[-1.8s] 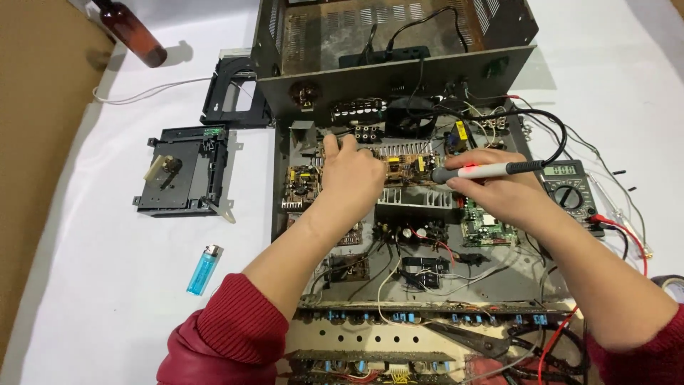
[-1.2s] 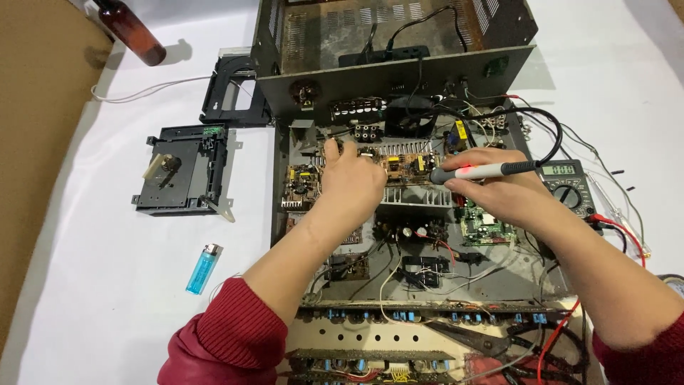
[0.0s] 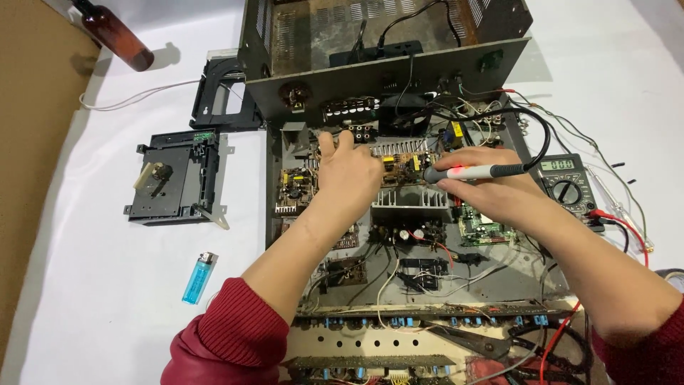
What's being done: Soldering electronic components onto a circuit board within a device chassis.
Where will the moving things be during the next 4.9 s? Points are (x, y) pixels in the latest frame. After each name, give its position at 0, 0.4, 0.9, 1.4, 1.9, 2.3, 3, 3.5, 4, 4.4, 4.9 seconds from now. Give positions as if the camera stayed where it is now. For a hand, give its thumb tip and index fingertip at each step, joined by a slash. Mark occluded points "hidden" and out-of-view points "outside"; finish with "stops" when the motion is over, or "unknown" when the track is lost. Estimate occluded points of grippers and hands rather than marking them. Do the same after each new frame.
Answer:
white and grey soldering iron: (469, 172) (463, 160) (428, 132) (459, 156) (367, 163) (373, 180) (499, 107) (480, 118) (448, 148) stops
left hand: (367, 173)/(365, 177) (359, 174)/(358, 182) (357, 170)/(355, 177) (328, 178)/(323, 183) (318, 203)/(319, 200) (324, 205)/(324, 205) (296, 199)/(301, 205) (341, 163)/(339, 166) (342, 172)/(340, 177) (348, 175)/(345, 179) (343, 180)/(341, 183)
right hand: (441, 182)/(435, 169) (437, 170)/(437, 161) (409, 157)/(415, 143) (436, 181)/(436, 164) (364, 179)/(379, 169) (374, 195)/(391, 185) (467, 90)/(456, 113) (435, 144)/(441, 127) (419, 160)/(420, 154) stops

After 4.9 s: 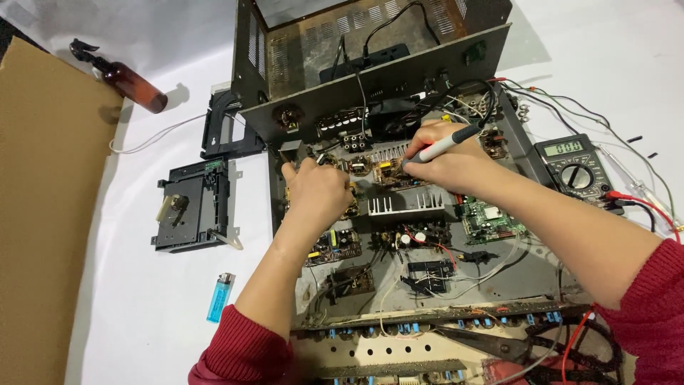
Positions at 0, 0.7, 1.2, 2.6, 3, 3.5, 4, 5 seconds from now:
white and grey soldering iron: (436, 149) (426, 152) (428, 150) (392, 137) (386, 148) (384, 151) (384, 148) (391, 143)
left hand: (343, 192)/(342, 195) (345, 197)/(344, 198) (344, 197)/(342, 202) (320, 191)/(325, 201) (323, 192)/(327, 205) (328, 197)/(333, 203) (336, 199)/(334, 202) (320, 206)/(316, 209)
right hand: (407, 167)/(408, 158) (401, 168)/(403, 164) (396, 166)/(401, 161) (365, 160)/(371, 148) (362, 168)/(365, 157) (367, 171)/(364, 163) (362, 168)/(362, 159) (362, 167)/(366, 156)

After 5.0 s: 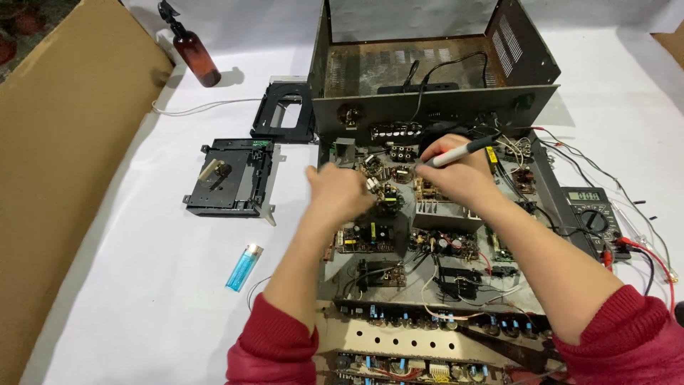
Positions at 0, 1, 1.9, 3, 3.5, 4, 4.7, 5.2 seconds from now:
white and grey soldering iron: (450, 155) (432, 168) (428, 171) (431, 171) (437, 168) (431, 173) (443, 166) (436, 171)
left hand: (368, 199)/(362, 201) (352, 197)/(348, 197) (353, 199)/(346, 199) (352, 198)/(347, 202) (352, 200)/(345, 202) (352, 200)/(347, 203) (344, 204)/(337, 208) (337, 196)/(331, 203)
right hand: (419, 170)/(423, 162) (407, 176)/(405, 164) stops

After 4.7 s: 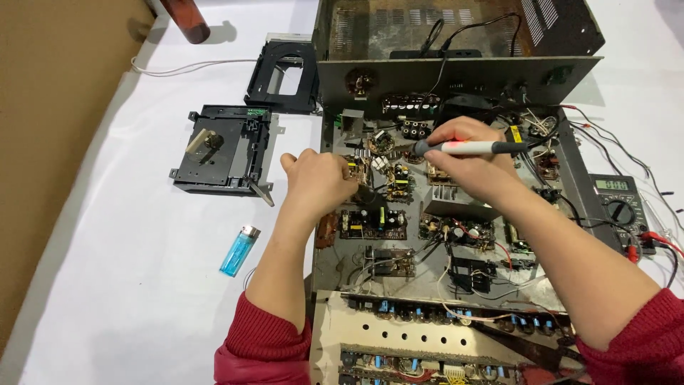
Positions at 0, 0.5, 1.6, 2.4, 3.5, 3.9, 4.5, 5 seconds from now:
white and grey soldering iron: (466, 148) (458, 153) (453, 157) (456, 155) (451, 158) stops

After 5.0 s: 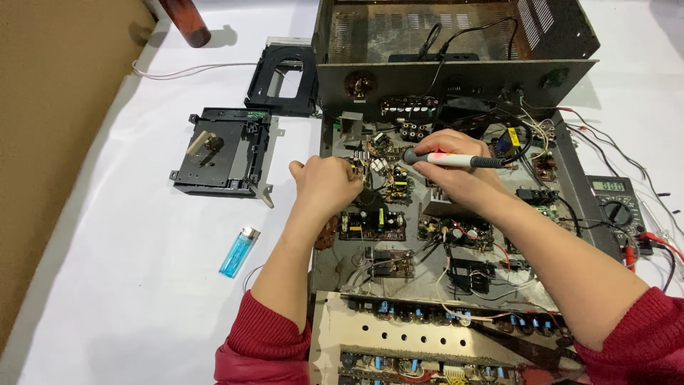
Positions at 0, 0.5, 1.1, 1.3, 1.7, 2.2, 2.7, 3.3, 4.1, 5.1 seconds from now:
white and grey soldering iron: (449, 159) (457, 154) (455, 153) (457, 151) (453, 151) (450, 155) (448, 154) (448, 154) (461, 152) (431, 121)
left hand: (358, 181)/(348, 191) (341, 178)/(334, 188) (335, 180)/(330, 186) (346, 177)/(340, 186) (364, 174)/(356, 180) (368, 177)/(362, 182) (367, 177)/(361, 184) (365, 178)/(361, 188) (333, 168)/(322, 179) (347, 172)/(341, 177)
right hand: (417, 163)/(417, 153) (424, 157)/(424, 146) (423, 155)/(423, 144) (425, 153)/(425, 141) (425, 153)/(425, 143) (422, 158)/(420, 148) (421, 158)/(420, 149) (420, 158)/(419, 149) (425, 155)/(423, 147) (396, 140)/(401, 126)

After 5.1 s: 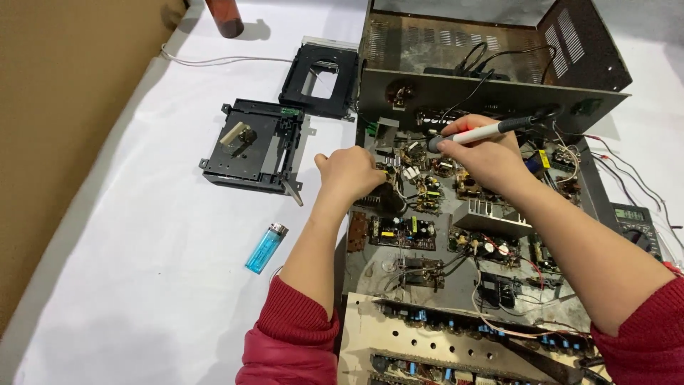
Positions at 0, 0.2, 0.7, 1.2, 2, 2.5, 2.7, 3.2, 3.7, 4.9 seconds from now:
white and grey soldering iron: (476, 134) (475, 133) (476, 138) (490, 124) (438, 128) (441, 129) (464, 117) (586, 142) (530, 162) (543, 155)
left hand: (380, 176)/(372, 181) (380, 177)/(372, 181) (378, 176)/(373, 182) (376, 172)/(373, 178) (378, 169)/(371, 175) (379, 170)/(371, 175) (374, 169)/(365, 173) (390, 172)/(391, 187) (395, 184)/(390, 188) (426, 189)/(418, 196)
right hand: (438, 149)/(443, 136) (438, 149)/(442, 137) (438, 152)/(442, 140) (446, 137)/(452, 125) (419, 138)/(415, 130) (418, 143)/(418, 133) (433, 138)/(435, 128) (522, 146)/(527, 138) (489, 161)/(495, 152) (510, 161)/(512, 156)

